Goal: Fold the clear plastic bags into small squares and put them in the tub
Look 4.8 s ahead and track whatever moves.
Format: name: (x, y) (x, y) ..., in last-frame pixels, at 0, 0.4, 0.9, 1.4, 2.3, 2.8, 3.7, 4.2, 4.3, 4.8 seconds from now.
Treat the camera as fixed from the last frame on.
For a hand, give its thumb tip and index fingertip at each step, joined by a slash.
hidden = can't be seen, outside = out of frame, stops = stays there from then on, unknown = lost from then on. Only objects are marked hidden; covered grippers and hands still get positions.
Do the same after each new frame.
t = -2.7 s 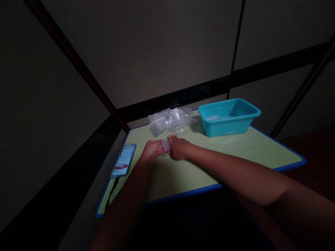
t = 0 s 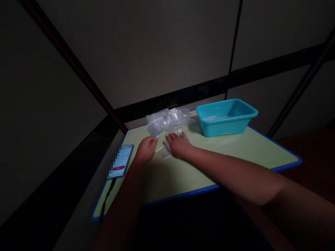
small folded clear plastic bag: (165, 149) (168, 148) (174, 146) (171, 147) (169, 147) (170, 146) (175, 145) stops
left hand: (158, 140)/(159, 141) (162, 145)/(161, 144) (174, 150)/(165, 140) (171, 152)/(161, 141) (168, 152)/(157, 140) (169, 148)/(159, 138) (180, 150)/(168, 142) unknown
right hand: (171, 147)/(166, 136) (167, 137)/(172, 135) (176, 138)/(175, 133) (175, 140)/(175, 133) (174, 140)/(175, 133) (176, 139)/(175, 133) (176, 137)/(176, 133) (177, 140)/(176, 134) stops

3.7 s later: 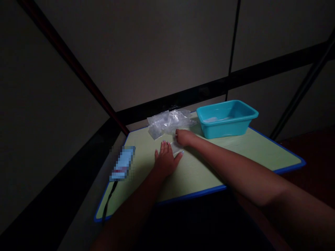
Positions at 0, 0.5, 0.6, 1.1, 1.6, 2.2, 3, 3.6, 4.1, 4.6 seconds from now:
small folded clear plastic bag: (176, 146) (176, 147) (176, 147) (176, 147) (175, 147) (175, 148) (174, 145) (166, 145) stops
right hand: (177, 139)/(177, 135) (178, 142)/(177, 135) (179, 142)/(177, 135) (180, 142)/(177, 135) (177, 140)/(176, 135) (178, 138)/(176, 134) (173, 135)/(170, 130) (165, 140)/(160, 139) (171, 140)/(165, 138) (168, 140)/(163, 135)

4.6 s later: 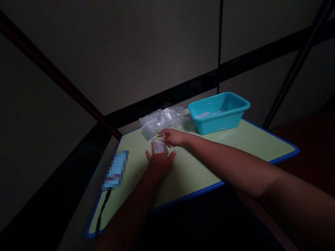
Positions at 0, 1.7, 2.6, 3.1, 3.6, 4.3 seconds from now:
small folded clear plastic bag: (160, 146) (159, 148) (161, 150) (161, 151) (161, 153) (161, 150)
right hand: (162, 140)/(157, 135) (163, 144)/(158, 140) (161, 144)/(160, 145) (161, 145)/(159, 140) (162, 147)/(159, 143) (161, 146)/(159, 143)

